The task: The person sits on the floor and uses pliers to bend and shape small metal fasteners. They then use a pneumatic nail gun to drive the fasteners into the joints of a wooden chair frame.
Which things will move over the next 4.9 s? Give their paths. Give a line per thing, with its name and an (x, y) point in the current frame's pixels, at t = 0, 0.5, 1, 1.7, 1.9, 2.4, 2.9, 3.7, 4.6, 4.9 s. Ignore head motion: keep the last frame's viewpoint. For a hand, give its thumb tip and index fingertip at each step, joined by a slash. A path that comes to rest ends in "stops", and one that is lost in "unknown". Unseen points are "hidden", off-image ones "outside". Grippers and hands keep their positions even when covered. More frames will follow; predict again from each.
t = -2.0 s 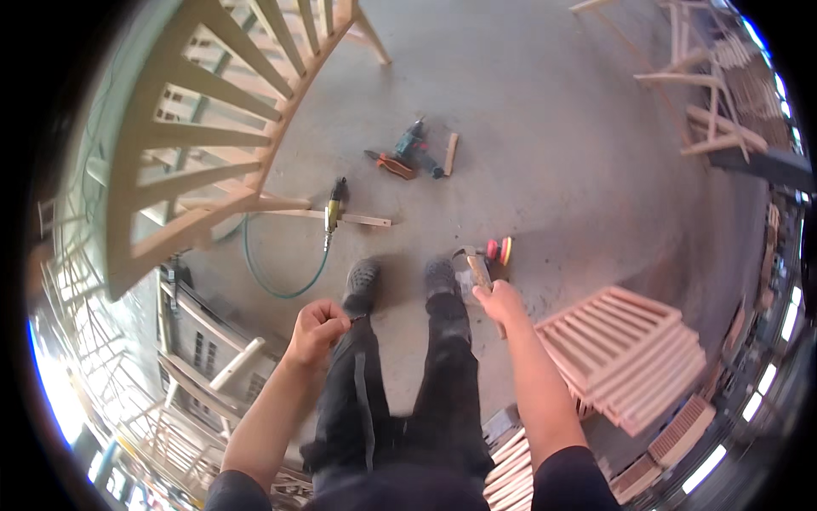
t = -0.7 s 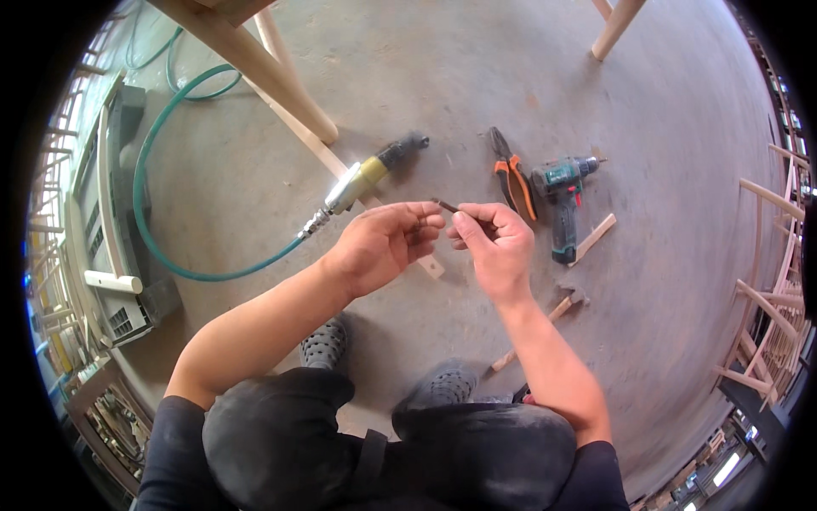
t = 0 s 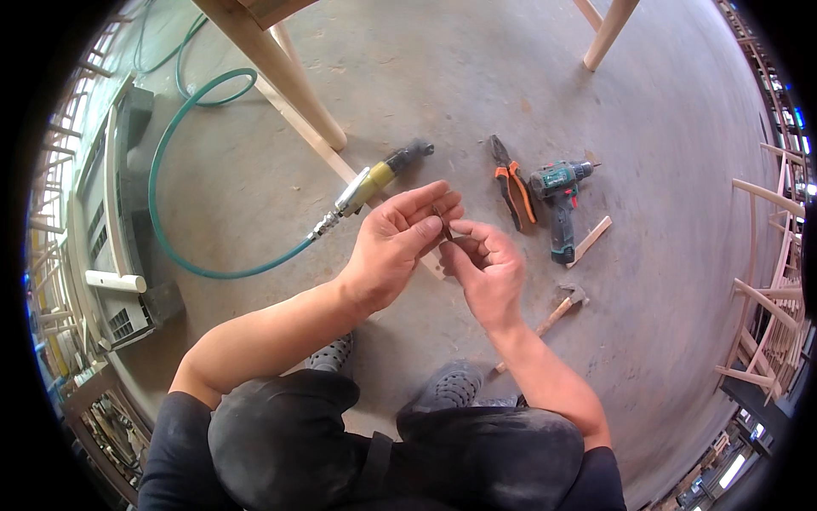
orange and black pliers: (509, 179) (509, 179) (509, 179) (509, 179) (509, 179) (509, 179) (509, 179) (509, 179) (525, 188) (589, 218)
long dark metal bit: (446, 227) (456, 234) (457, 238) (469, 248) (468, 249) (472, 251) (471, 250) (456, 228) (421, 209) (441, 191)
left hand: (437, 219)/(442, 186) (451, 233)/(452, 193) (442, 238)/(445, 230) (440, 234)/(451, 236) (443, 238)/(453, 237) (451, 248)/(457, 240) (456, 252)/(456, 240) (437, 220)/(436, 219) (392, 204)/(394, 203) (405, 183)/(413, 188)
right hand: (446, 245)/(451, 233) (450, 249)/(461, 244) (465, 249)/(472, 241) (468, 264)/(494, 232) (468, 264)/(495, 235) (478, 263)/(489, 254) (477, 264)/(485, 256) (483, 234)/(508, 200) (520, 210)/(526, 209) (567, 249)/(555, 204)

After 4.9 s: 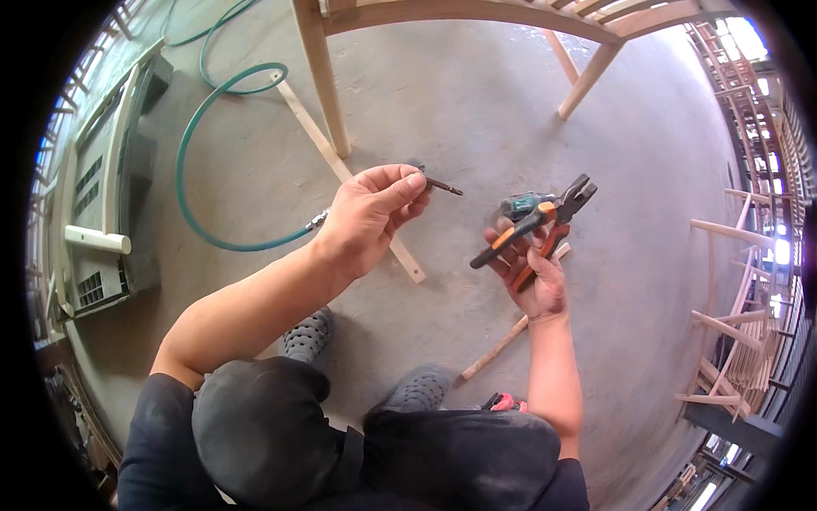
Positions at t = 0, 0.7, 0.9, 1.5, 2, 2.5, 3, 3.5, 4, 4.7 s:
orange and black pliers: (550, 220) (481, 246) (479, 251) (480, 234) (481, 237) (478, 239) (475, 244) stops
long dark metal bit: (442, 185) (502, 233) (502, 209) (494, 182) (492, 192) (490, 192) (480, 185) (478, 189) (479, 204) (476, 208)
left hand: (416, 176)/(421, 180) (484, 219)/(483, 226) (482, 193)/(481, 198) (471, 171)/(468, 172) (478, 187)/(473, 185) (478, 185)/(470, 184) (475, 193)/(469, 162) (471, 193)/(475, 178) (465, 203)/(466, 197) (460, 208)/(463, 201)
right hand: (532, 247)/(523, 213) (455, 296)/(449, 274) (454, 278)/(445, 264) (451, 263)/(448, 240) (445, 262)/(445, 248) (439, 268)/(443, 256) (438, 277)/(446, 259) (441, 282)/(447, 268) (444, 279)/(445, 261) (442, 292)/(445, 264)

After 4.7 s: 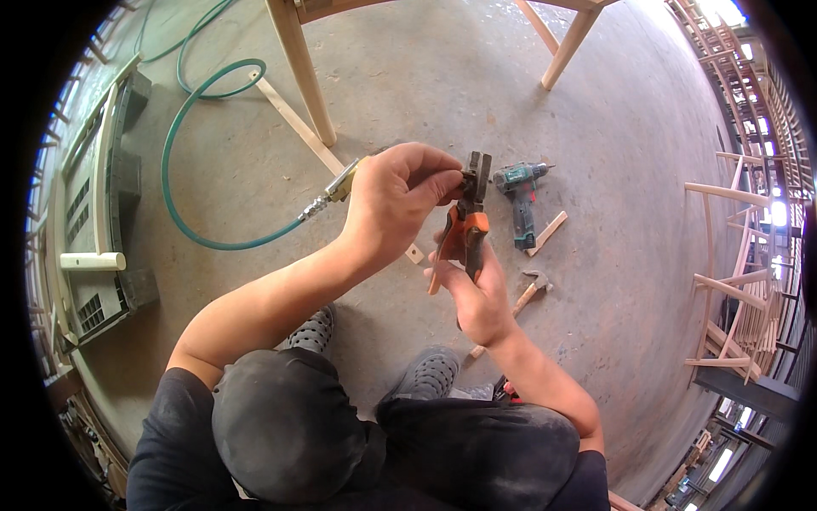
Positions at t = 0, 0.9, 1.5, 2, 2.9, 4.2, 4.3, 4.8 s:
left hand: (452, 177)/(454, 171) (456, 190)/(453, 159) (460, 194)/(455, 173) (457, 187)/(453, 174) stops

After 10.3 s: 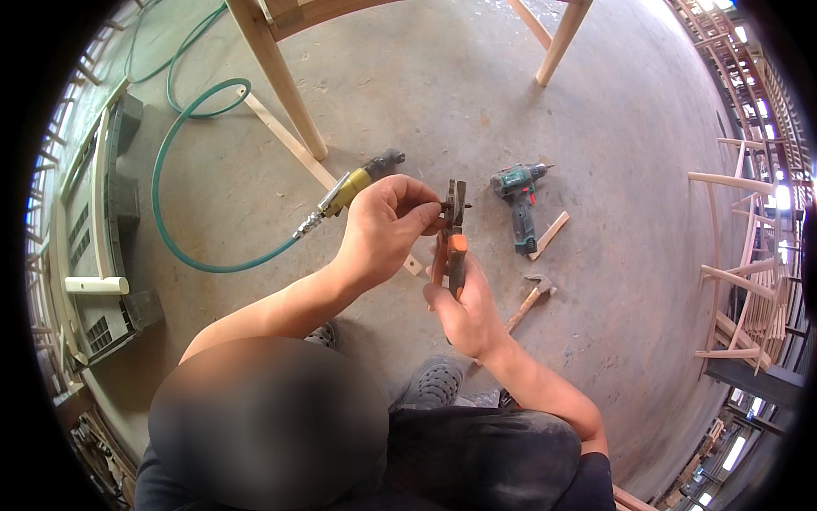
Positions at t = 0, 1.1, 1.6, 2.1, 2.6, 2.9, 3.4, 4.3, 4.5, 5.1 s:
claw hammer with wooden handle: (522, 310) (522, 310) (522, 310) (513, 318) (550, 317) (511, 304) (510, 302) (527, 306) (571, 297) (549, 304)
orange and black pliers: (453, 239) (464, 231) (466, 255) (463, 262) (469, 270) (469, 265) (475, 264) (469, 272) stops
long dark metal bit: (452, 206) (469, 207) (476, 240) (475, 246) (485, 255) (482, 250) (485, 251) (479, 254) (478, 254) (487, 254)
left hand: (434, 206)/(433, 202) (429, 211)/(420, 195) (437, 292)/(435, 262) (443, 282)/(431, 279) (454, 293)/(447, 275) (447, 280)/(442, 273) (450, 287)/(442, 292) (456, 304)/(445, 307) (452, 301)/(440, 306) (449, 296)/(435, 303)
right hand: (433, 290)/(434, 264) (451, 233)/(442, 254) (465, 241)/(438, 261) (482, 339)/(497, 346) (523, 353)/(509, 349) (495, 339)/(496, 336) (493, 333)/(497, 334) (512, 333)/(511, 336) (540, 333)/(539, 329) (525, 338)/(523, 340)

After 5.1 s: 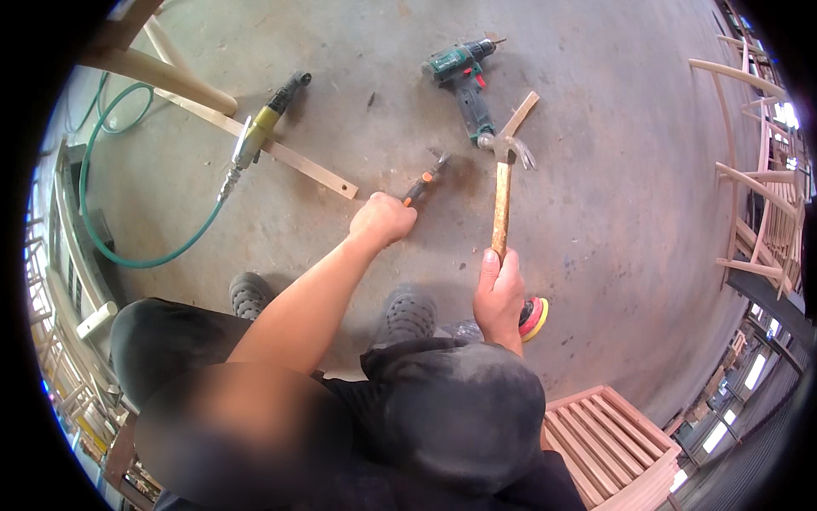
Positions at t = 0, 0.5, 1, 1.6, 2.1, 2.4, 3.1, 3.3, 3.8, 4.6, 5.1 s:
claw hammer with wooden handle: (502, 208) (479, 240) stops
orange and black pliers: (424, 181) (422, 201) (425, 227) (426, 256) (417, 247) (413, 233) (391, 221) (388, 225) (386, 228) (375, 239) (374, 238)
long dark metal bit: (438, 156) (456, 170) (479, 196) (498, 226) (495, 233) (496, 232) (454, 234) (449, 244) hidden hidden (480, 185)
left hand: (401, 215)/(390, 225) (400, 245)/(401, 253) (397, 271)/(399, 290) (388, 305)/(422, 291) (382, 296)/(413, 281) (388, 281)/(409, 264) (372, 250)/(363, 237) (371, 255)/(360, 231) (367, 262)/(361, 230) (360, 269)/(354, 237) (366, 224)/(351, 206)
right hand: (490, 252)/(493, 253) (492, 227)/(494, 220) (485, 188)/(466, 174) (499, 226)/(502, 206) (505, 242)/(521, 215) (506, 243)/(530, 210) (465, 221)/(466, 211) (458, 224)/(467, 206) (492, 225)/(495, 218) (444, 178)/(448, 171) (418, 164)/(421, 162)

